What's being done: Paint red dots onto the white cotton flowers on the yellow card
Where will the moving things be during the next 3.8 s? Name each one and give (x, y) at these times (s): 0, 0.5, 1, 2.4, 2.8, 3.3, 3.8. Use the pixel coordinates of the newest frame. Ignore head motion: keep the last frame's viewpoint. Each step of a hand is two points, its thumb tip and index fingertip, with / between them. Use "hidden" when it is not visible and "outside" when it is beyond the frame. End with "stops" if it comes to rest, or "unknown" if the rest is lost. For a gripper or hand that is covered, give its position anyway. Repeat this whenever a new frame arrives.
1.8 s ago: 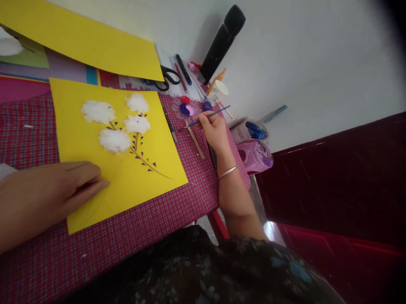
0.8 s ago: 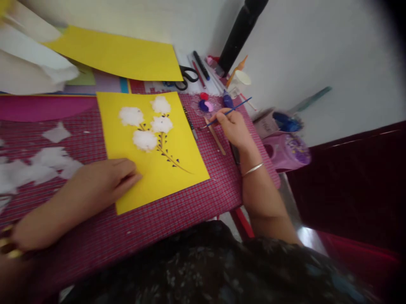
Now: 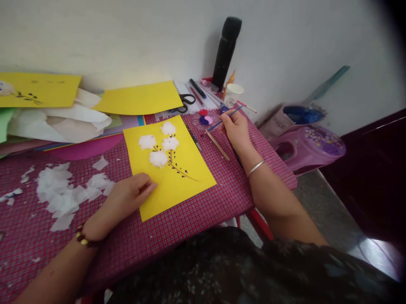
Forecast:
thin blue paintbrush: (223, 120) (233, 120) (221, 124) stops
left hand: (155, 184)/(145, 193) (132, 168)/(132, 174) (135, 173)/(135, 169) (137, 172)/(139, 165) (138, 172)/(134, 157) (138, 173)/(139, 164) (138, 173)/(139, 165)
right hand: (219, 109)/(219, 119) (245, 98)/(233, 115) (220, 112)/(217, 125) (220, 113)/(219, 125) (217, 114)/(218, 124) (229, 107)/(226, 119) (227, 108)/(224, 120)

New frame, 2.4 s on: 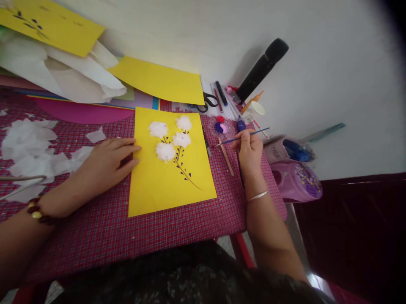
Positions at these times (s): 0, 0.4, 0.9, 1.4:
left hand: (136, 158)/(138, 149) (137, 157)/(136, 139) (136, 159)/(138, 148) (137, 159)/(138, 149)
right hand: (247, 128)/(237, 138) (243, 128)/(237, 137) (255, 125)/(245, 135) (254, 125)/(243, 135)

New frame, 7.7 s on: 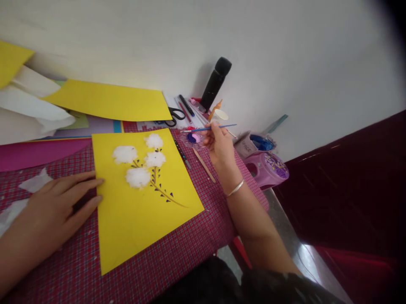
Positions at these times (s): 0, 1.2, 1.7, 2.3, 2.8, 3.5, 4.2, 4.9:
thin blue paintbrush: (208, 128) (181, 137) (177, 140) (170, 143) (166, 145) (171, 145) (178, 138) (175, 144)
left hand: (96, 195)/(108, 179) (96, 198)/(102, 183) (98, 197)/(104, 182) (98, 197)/(101, 182) stops
right hand: (209, 120)/(205, 127) (185, 132)/(180, 135) (174, 135)/(169, 137) (164, 138)/(161, 142) (160, 142)/(158, 145) (168, 141)/(166, 145) (180, 136)/(174, 138) (176, 140)/(172, 144)

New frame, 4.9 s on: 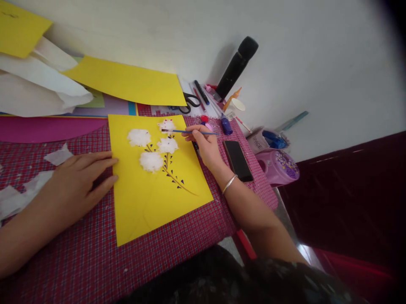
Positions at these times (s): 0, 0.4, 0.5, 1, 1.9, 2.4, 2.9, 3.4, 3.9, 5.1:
thin blue paintbrush: (190, 132) (199, 131) (199, 131) (194, 133) (219, 121) (222, 119) (227, 117) (199, 125) (195, 124) (197, 129)
right hand: (191, 127)/(187, 131) (201, 127)/(196, 130) (200, 128)/(196, 130) (195, 127)/(191, 131) (222, 112)/(214, 121) (217, 116)/(213, 118) (226, 110)/(218, 116) (198, 119)/(188, 125) (193, 119)/(184, 125) (194, 125)/(185, 127)

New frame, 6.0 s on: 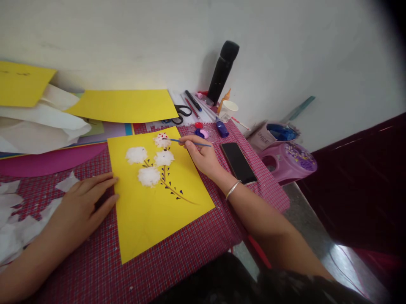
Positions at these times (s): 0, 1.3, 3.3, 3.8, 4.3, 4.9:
thin blue paintbrush: (187, 141) (192, 141) (190, 139) (215, 123) (218, 120) (200, 147)
right hand: (185, 141)/(177, 142) (190, 138)/(183, 141) (190, 134)/(184, 139) (211, 120)/(207, 122) (215, 116)/(209, 120) (198, 140)/(190, 148)

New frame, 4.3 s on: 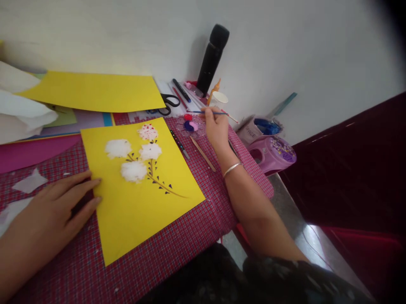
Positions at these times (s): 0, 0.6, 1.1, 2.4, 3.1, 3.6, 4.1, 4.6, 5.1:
thin blue paintbrush: (207, 112) (189, 140) (185, 141) (172, 150) (169, 132) (150, 134) (181, 138) (183, 141) (186, 140)
right hand: (204, 107)/(197, 112) (186, 132)/(177, 141) (183, 133)/(175, 143) (170, 149)/(163, 154) (161, 128)/(156, 136) (137, 129)/(144, 140) (178, 136)/(172, 139) (173, 139)/(167, 143) (181, 136)/(176, 145)

